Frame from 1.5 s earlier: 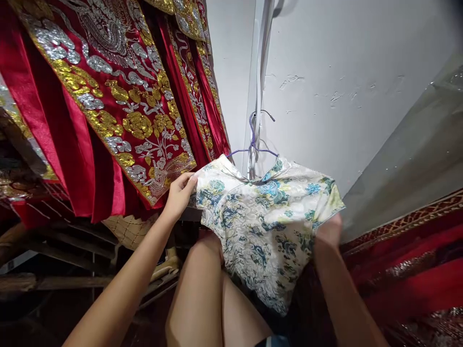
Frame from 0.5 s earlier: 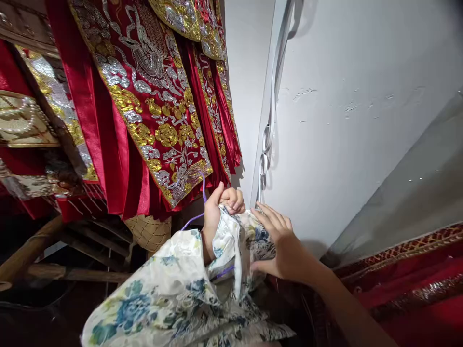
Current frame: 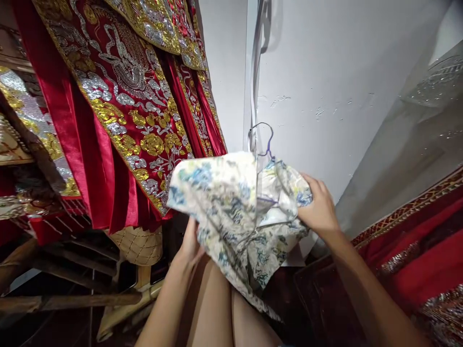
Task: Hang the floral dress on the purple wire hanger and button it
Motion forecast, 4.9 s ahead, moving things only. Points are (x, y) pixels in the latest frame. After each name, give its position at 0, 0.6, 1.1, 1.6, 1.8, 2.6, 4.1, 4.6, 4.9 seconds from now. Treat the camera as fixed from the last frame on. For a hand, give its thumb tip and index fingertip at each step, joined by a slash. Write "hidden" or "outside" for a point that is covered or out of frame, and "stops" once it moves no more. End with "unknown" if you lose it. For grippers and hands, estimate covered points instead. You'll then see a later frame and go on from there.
floral dress: (235, 217) (249, 227) (247, 224) (247, 216) (257, 216) (252, 215) (256, 217) (265, 282) (265, 269)
purple wire hanger: (269, 162) (260, 166) stops
left hand: (199, 208)/(223, 209) (223, 258)/(222, 252) (230, 265)/(231, 255) (227, 262)/(224, 258) (255, 258)/(256, 259) (258, 263)/(260, 269) (197, 198)/(197, 205) (231, 240)/(232, 243) (279, 263)/(290, 270)
right hand: (291, 201)/(296, 175) (256, 260)/(255, 271) (251, 251)/(257, 272) (258, 251)/(255, 270) (256, 253)/(248, 269) (260, 242)/(255, 262) (266, 228)/(268, 246) (280, 261)/(284, 286) (290, 245)/(261, 268)

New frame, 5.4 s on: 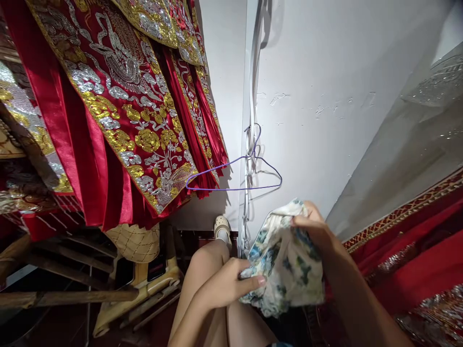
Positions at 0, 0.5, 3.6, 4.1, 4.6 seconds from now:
floral dress: (286, 262) (242, 244) (217, 252) (246, 223) (241, 227)
purple wire hanger: (242, 172) (242, 172) hidden hidden (253, 163)
left hand: (263, 277)/(258, 289) (211, 256)/(205, 263) unknown
right hand: (285, 220)/(292, 224) (262, 190)/(263, 195) (304, 297)/(255, 234) (271, 288)/(247, 273) (259, 249)/(262, 258)

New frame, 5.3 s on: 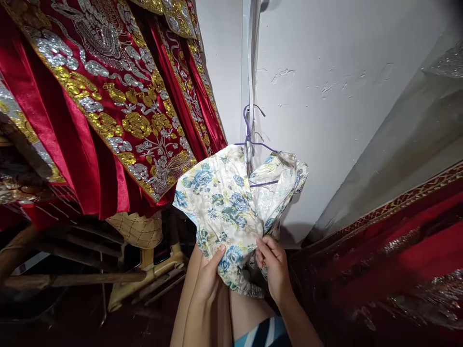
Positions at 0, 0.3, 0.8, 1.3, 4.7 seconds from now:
floral dress: (235, 214) (238, 212) (252, 202) (248, 206) (254, 268)
left hand: (223, 243)/(216, 230) (211, 240)/(201, 235) (250, 240)/(250, 242) (246, 241)/(249, 248) (227, 226)/(242, 235)
right hand: (258, 240)/(263, 258) (261, 241)/(265, 261) (249, 241)/(246, 257) (257, 167)/(255, 176) (273, 278)/(254, 266)

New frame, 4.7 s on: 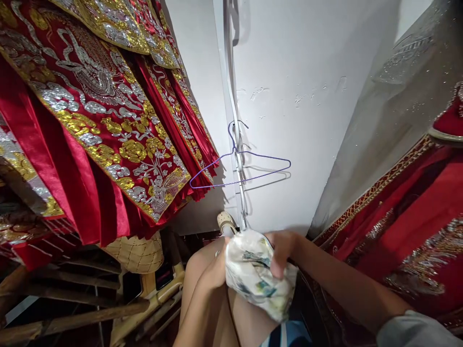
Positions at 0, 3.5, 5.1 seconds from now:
floral dress: (259, 272) (256, 221) (229, 266)
left hand: (228, 235)/(244, 242) (168, 188)/(188, 182) unknown
right hand: (276, 276)/(259, 269) (315, 162)/(294, 169) (236, 250)/(231, 208)

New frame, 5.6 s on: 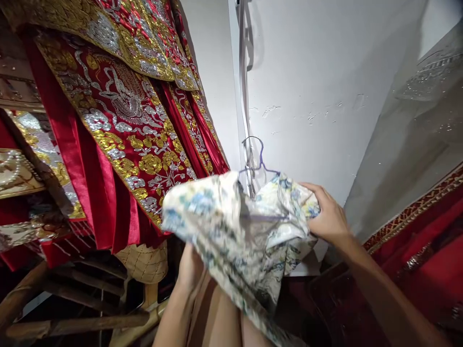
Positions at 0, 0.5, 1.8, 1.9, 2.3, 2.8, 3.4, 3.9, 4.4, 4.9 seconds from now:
floral dress: (242, 236) (253, 229) (238, 232) (244, 229) (255, 225) (254, 223) stops
right hand: (297, 211)/(298, 187) (268, 230)/(254, 202) (267, 264)/(271, 279) (265, 264)/(268, 278) (259, 264)/(261, 277) (262, 262)/(267, 279) (257, 265)/(263, 276) (263, 238)/(271, 244) (261, 214)/(268, 220) (260, 191)/(267, 196)

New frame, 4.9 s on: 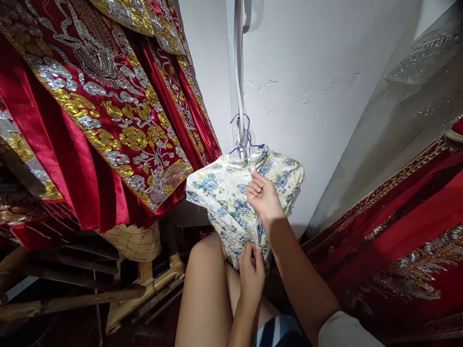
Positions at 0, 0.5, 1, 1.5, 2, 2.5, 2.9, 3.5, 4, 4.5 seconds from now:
floral dress: (242, 202) (243, 204) (251, 202) (251, 197) (240, 199) (258, 200) (268, 197) (266, 235) (251, 257) (261, 234)
left hand: (259, 248)/(260, 258) (260, 250)/(260, 261) (243, 187)/(245, 180) (250, 171)/(250, 173) (200, 148)/(202, 151) (202, 198)/(204, 200) (225, 210)/(226, 215) (237, 213)/(239, 218) (247, 228)/(250, 230) (231, 264)/(226, 261)
right hand: (252, 171)/(259, 176) (257, 160)/(263, 163) (255, 171)/(262, 182) (252, 176)/(252, 183) (249, 193)/(251, 200) (260, 223)/(272, 240) (273, 221)/(283, 241) (281, 223)/(290, 237) (254, 242)/(235, 244) (269, 202)/(275, 204)

